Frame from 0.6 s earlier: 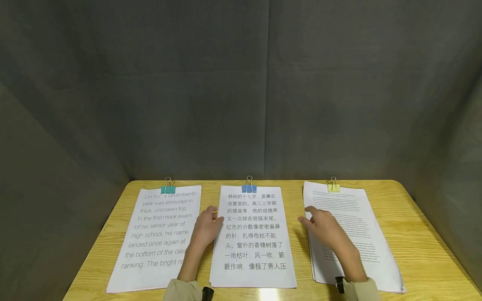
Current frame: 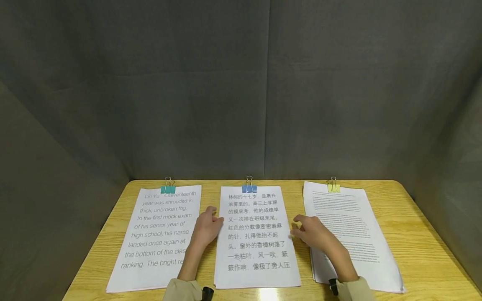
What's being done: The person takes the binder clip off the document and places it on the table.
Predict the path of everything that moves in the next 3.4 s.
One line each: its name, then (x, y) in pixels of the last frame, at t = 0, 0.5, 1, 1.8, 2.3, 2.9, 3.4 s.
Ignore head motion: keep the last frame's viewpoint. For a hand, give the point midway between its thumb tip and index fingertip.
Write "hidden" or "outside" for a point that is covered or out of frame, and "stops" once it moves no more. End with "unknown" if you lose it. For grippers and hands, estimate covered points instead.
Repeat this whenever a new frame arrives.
paper stack with Chinese text: (255, 234) (257, 233) (258, 231) (266, 215) (266, 216) stops
blue binder clip: (249, 188) (250, 188) (253, 184) (258, 160) (256, 160) (260, 161) (262, 164)
left hand: (222, 209) (225, 211) (230, 209) (233, 202) (235, 203) stops
right hand: (290, 222) (288, 226) (288, 223) (295, 209) (297, 208) (315, 184) (292, 148)

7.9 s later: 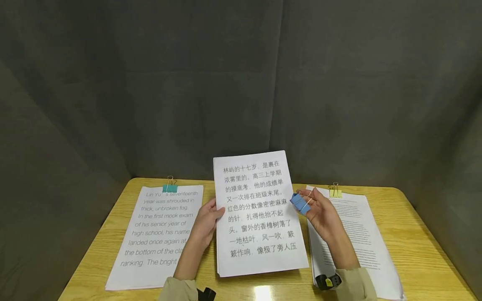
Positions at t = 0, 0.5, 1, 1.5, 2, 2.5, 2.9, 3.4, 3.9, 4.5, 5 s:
paper stack with Chinese text: (258, 211) (257, 214) (253, 217) (251, 220) (250, 224) stops
blue binder clip: (300, 203) (301, 206) (302, 211) (304, 219) (307, 230) (307, 237) (306, 239) (303, 241) (300, 242) (297, 243) (297, 244)
left hand: (227, 198) (227, 198) (228, 201) (228, 202) (227, 203) (225, 204) (224, 207) (223, 207) stops
right hand: (304, 187) (305, 190) (304, 195) (304, 205) (308, 213) (305, 218) (303, 221) (299, 223) (295, 224) stops

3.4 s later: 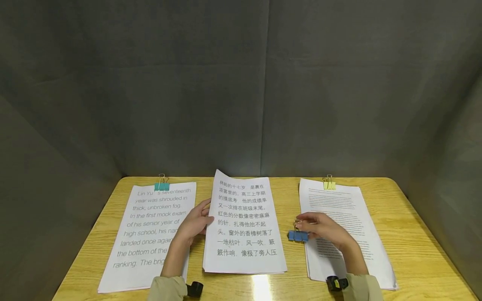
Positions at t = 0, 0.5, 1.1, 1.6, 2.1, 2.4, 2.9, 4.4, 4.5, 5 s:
blue binder clip: (297, 236) (294, 237) (292, 238) stops
left hand: (217, 204) (215, 204) (215, 208) (215, 207) (213, 205) (213, 205) (212, 206) (280, 196) (295, 200) (320, 218)
right hand: (294, 217) (290, 218) (289, 219) (290, 220) (288, 222) (287, 222) (291, 218) (358, 215) (361, 215) (367, 217)

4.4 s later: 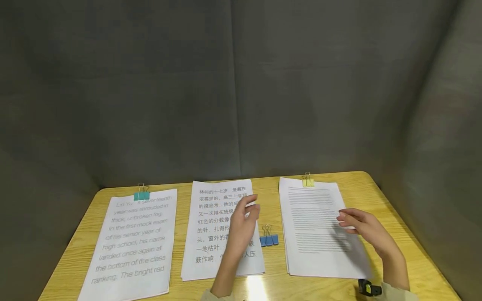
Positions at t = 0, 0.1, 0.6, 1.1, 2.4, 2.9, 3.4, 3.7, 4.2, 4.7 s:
paper stack with small print: (319, 226) (319, 226) (319, 226) (320, 225) (331, 218) (322, 212) (290, 211) (288, 214) (273, 216) (277, 218)
yellow binder clip: (307, 182) (307, 182) (307, 182) (307, 182) (311, 178) (297, 153) (275, 155) (272, 158) (264, 159) (271, 161)
left hand: (258, 197) (272, 200) (298, 215) (297, 218) (294, 219) (282, 206) (254, 198) (254, 200) (243, 201) (245, 202)
right hand: (334, 209) (337, 210) (343, 211) (349, 213) (361, 215) (355, 204) (321, 209) (318, 211) (316, 200) (310, 155)

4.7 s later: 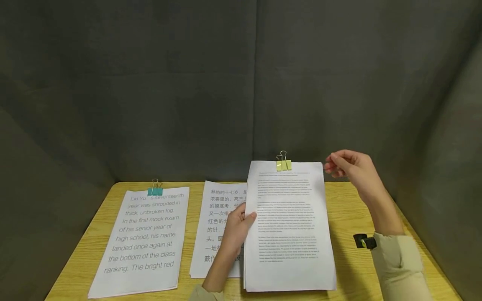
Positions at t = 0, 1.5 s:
right hand: (324, 159) (283, 157)

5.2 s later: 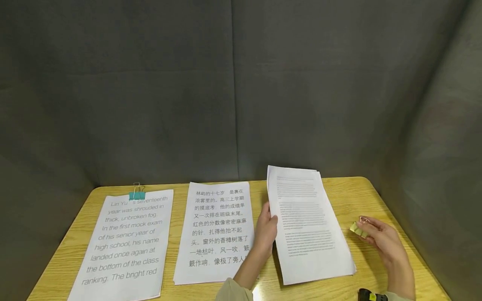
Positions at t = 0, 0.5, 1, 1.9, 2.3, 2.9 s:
yellow binder clip: (359, 229) (359, 235) (364, 238) (367, 240) stops
left hand: (274, 203) (282, 212) (281, 210) (284, 211) (285, 209) unknown
right hand: (354, 216) (356, 225) (359, 229) (361, 234) (369, 225) unknown

